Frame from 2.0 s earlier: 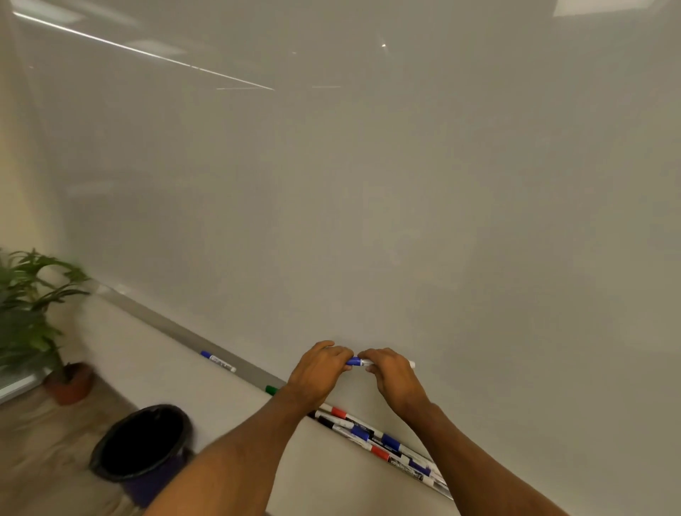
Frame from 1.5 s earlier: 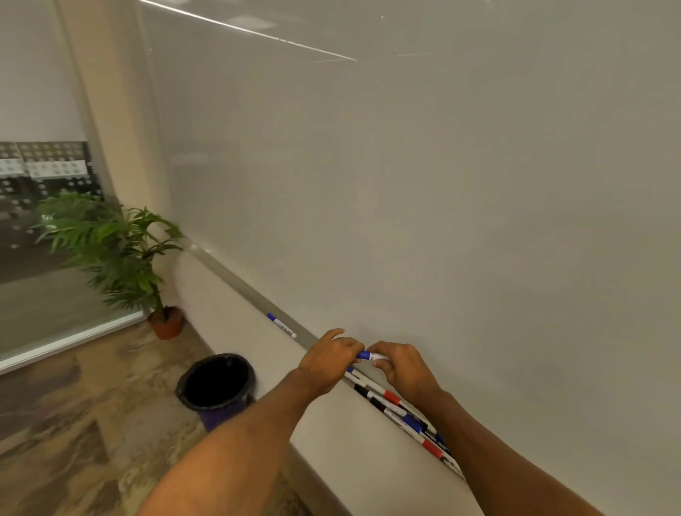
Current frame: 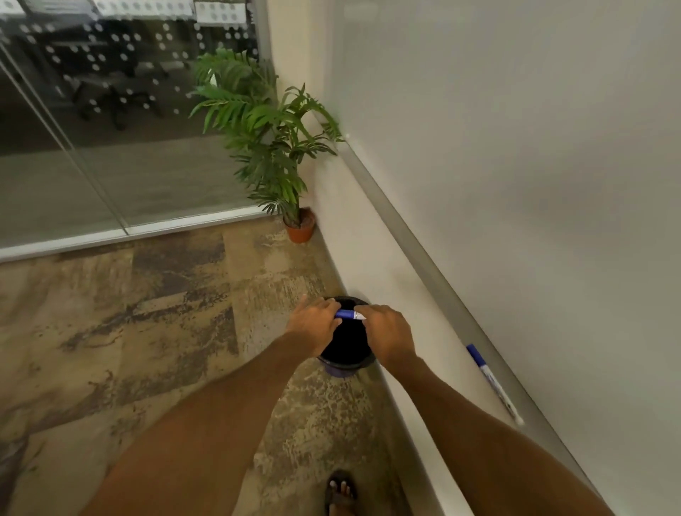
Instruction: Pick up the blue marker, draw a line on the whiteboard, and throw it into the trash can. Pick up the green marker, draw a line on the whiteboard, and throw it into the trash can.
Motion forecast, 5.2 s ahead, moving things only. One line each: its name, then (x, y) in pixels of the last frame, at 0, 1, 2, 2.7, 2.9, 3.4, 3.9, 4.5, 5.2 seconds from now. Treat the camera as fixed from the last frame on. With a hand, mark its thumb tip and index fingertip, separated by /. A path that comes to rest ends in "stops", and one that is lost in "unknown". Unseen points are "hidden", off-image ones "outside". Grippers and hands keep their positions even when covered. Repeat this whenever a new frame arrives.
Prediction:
blue-capped whiteboard marker: (360, 316) (353, 334) (345, 354) (345, 354) (345, 354) hidden hidden hidden hidden
left hand: (339, 313)/(339, 302) (322, 318)/(320, 301) (330, 279)/(326, 263) (385, 281)/(384, 260) (415, 305)/(417, 278) (563, 508)/(578, 449) outside outside outside
right hand: (353, 324)/(354, 305) (344, 311)/(340, 309) (337, 279)/(350, 274) (387, 283)/(407, 275) (417, 306)/(440, 300) outside/(618, 507) outside unknown

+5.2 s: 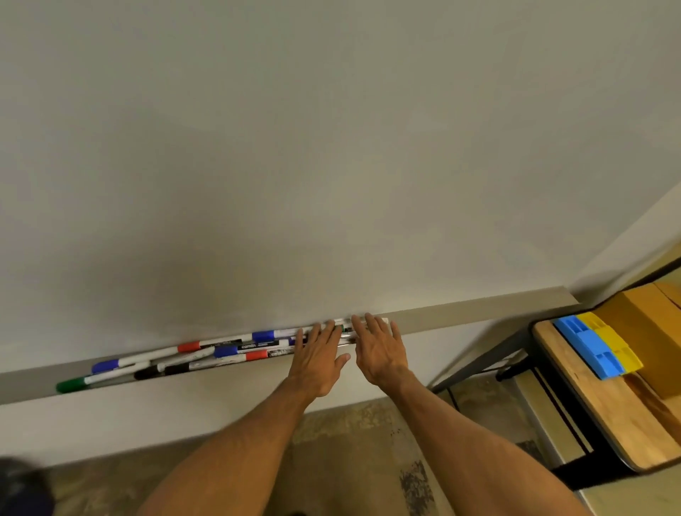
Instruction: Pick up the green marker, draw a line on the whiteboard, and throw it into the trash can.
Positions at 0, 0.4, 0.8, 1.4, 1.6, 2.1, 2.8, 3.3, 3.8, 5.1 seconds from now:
green whiteboard marker: (363, 323) (363, 323) (377, 321) (374, 296) (368, 283) (365, 271) (369, 270) (375, 263) (406, 62) outside
green marker cap: (345, 324) (345, 324) (354, 323) (343, 301) (334, 287) (323, 273) (324, 264) (325, 258) (324, 58) outside
left hand: (347, 349)/(337, 318) (356, 360)/(343, 319) (359, 346)/(345, 313) (360, 309)/(354, 302) (343, 293)/(337, 284) (310, 306)/(315, 294) (309, 297)/(312, 281) (311, 285)/(312, 267) (330, 43)/outside outside
right hand: (359, 338)/(356, 312) (376, 333)/(373, 318) (392, 326)/(385, 310) (356, 310)/(353, 300) (350, 294)/(344, 287) (334, 284)/(333, 269) (334, 281)/(334, 269) (344, 269)/(336, 232) (409, 53)/outside outside

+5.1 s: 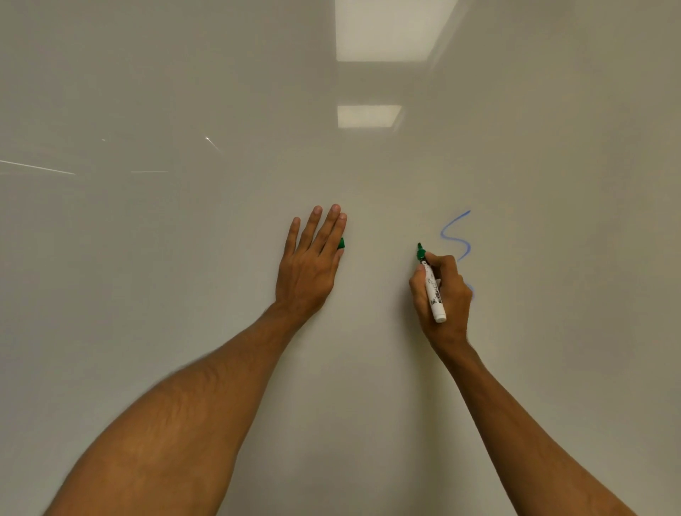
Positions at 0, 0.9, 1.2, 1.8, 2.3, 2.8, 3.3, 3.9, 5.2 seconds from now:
green whiteboard marker: (432, 286) (399, 377) (326, 384) outside outside outside outside outside outside
green marker cap: (340, 244) (338, 274) (291, 364) (170, 509) outside outside outside outside outside
left hand: (335, 245)/(334, 214) (331, 277)/(334, 248) (280, 376)/(286, 341) outside/(166, 507) outside outside outside outside outside
right hand: (422, 270)/(425, 263) (387, 373)/(386, 351) (330, 412)/(313, 385) outside/(207, 501) outside outside outside outside outside

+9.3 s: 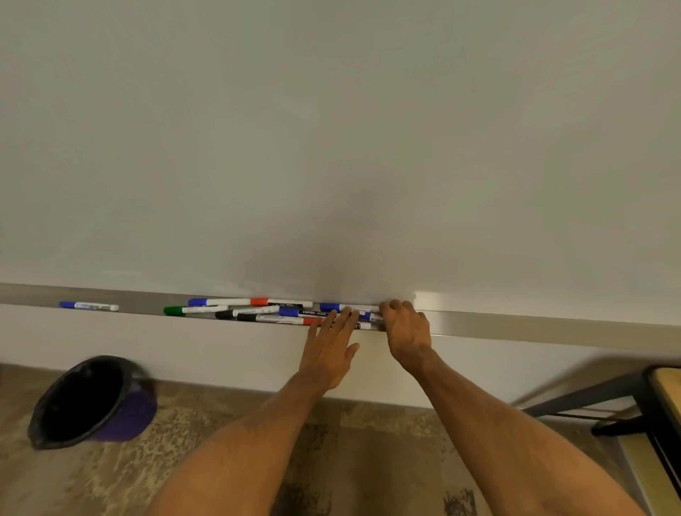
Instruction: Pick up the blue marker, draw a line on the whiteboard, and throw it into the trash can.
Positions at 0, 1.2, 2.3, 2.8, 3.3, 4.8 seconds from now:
blue marker with white barrel: (378, 318) (419, 264) outside outside outside (324, 231)
blue and white marker cap: hidden (370, 258) outside outside outside (273, 225)
left hand: (359, 341)/(353, 306) (351, 282)/(354, 268) outside outside outside (261, 242)/(255, 203)
right hand: (381, 329)/(380, 304) (389, 271)/(378, 242) outside outside outside (311, 232)/(304, 211)

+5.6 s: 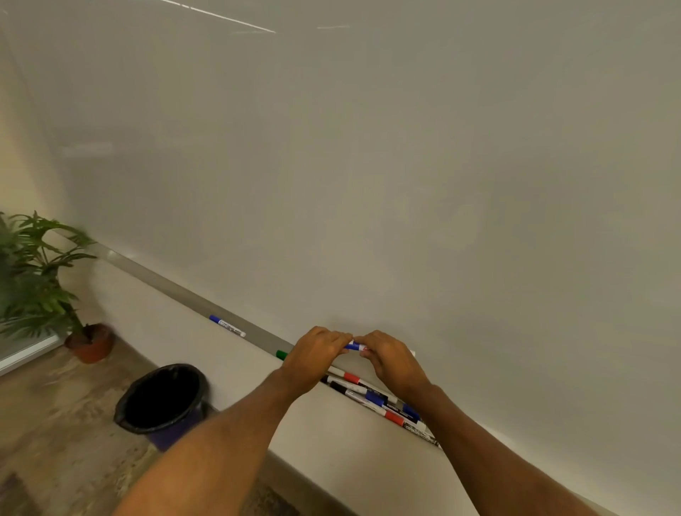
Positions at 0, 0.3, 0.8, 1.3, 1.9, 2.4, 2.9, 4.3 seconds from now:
blue marker with white barrel: (375, 349) (341, 341) (279, 336) (258, 329) (250, 334) stops
blue and white marker cap: (350, 345) (320, 338) (266, 333) (249, 325) (239, 325) stops
left hand: (339, 381)/(347, 350) (305, 362)/(313, 341) (254, 354)/(261, 329) (233, 334)/(231, 312) (246, 338)/(249, 318) (291, 374)/(297, 342) (328, 404)/(332, 365) (475, 503)/(465, 439)
right hand: (362, 349)/(355, 338) (326, 340)/(318, 330) (271, 333)/(270, 326) (253, 335)/(255, 325) (274, 338)/(272, 335) (286, 384)/(303, 366) (324, 428)/(336, 390) (476, 501)/(482, 470)

